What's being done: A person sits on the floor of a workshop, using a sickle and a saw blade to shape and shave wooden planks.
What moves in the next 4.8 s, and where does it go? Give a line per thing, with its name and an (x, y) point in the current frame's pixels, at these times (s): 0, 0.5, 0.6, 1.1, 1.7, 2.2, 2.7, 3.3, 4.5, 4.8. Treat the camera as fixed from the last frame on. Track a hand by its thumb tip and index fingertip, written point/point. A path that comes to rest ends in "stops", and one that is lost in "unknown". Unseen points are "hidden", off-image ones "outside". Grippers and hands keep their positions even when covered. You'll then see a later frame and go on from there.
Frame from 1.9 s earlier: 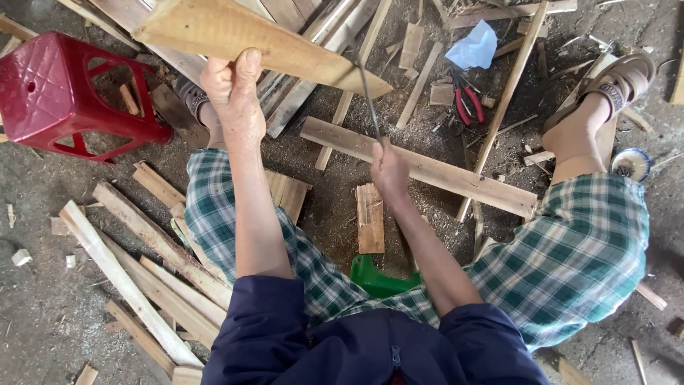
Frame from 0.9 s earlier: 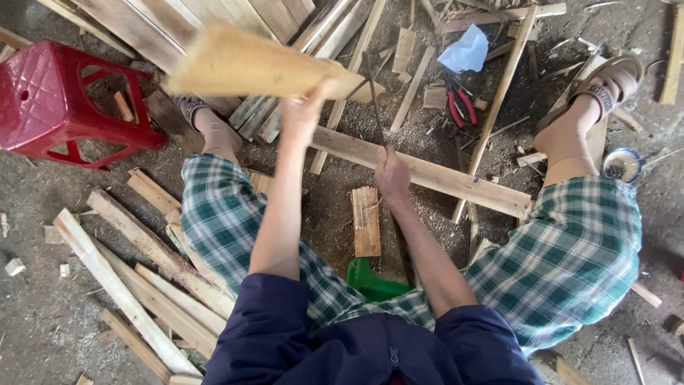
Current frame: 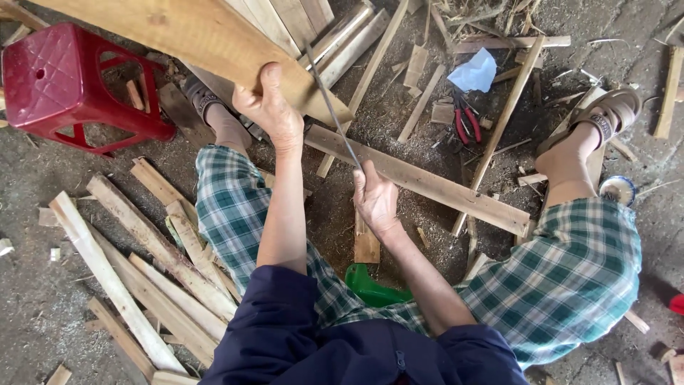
wide tapered wooden plank: (208, 37) (184, 46) (178, 49) (177, 57) (190, 67) (274, 61) (287, 72) (310, 65) (288, 35) (293, 42)
long thin metal file: (331, 107) (331, 106) (352, 111) (339, 115) (376, 131) (377, 112) (311, 101) (346, 95) (348, 86) (355, 81)
left hand: (276, 68)/(268, 71) (254, 72)/(251, 73) (246, 75)/(245, 74) (243, 80)/(244, 78) (253, 86)/(253, 87) (302, 74)/(303, 87) (259, 70)/(262, 51) (266, 48)/(272, 42) (262, 29)/(255, 20) (268, 38)/(268, 61)
right hand: (359, 168)/(360, 172) (360, 168)/(361, 171) (367, 165)/(367, 169) (364, 169)/(365, 177) (386, 173)/(384, 168) (387, 163)/(382, 168) (349, 164)/(350, 166) (362, 151)/(363, 155) (367, 153)/(366, 161) (371, 152)/(371, 161)

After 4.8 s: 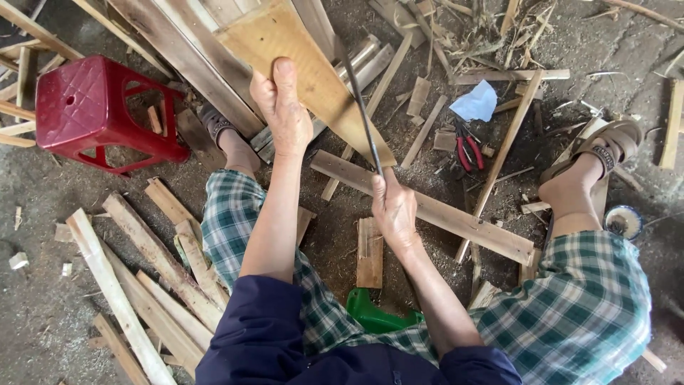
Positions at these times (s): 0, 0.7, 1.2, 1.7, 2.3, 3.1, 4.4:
wide tapered wooden plank: (305, 75) (319, 71) (332, 64) (326, 60) (330, 62) (350, 69) (338, 75)
long thin metal file: (361, 109) (362, 113) (379, 112) (374, 117) (376, 118) (388, 126) (392, 143)
left hand: (282, 72)/(281, 91) (299, 63)/(297, 48) (342, 85)/(336, 70) (345, 102)/(343, 86) (349, 97)/(340, 74) (362, 104)/(365, 93) (353, 102)/(353, 86)
right hand: (375, 175)/(376, 184) (378, 181)/(377, 185) (389, 172)/(388, 174) (385, 174)/(383, 181) (383, 177)/(381, 181) (397, 187)/(397, 188) (397, 189)/(397, 186)

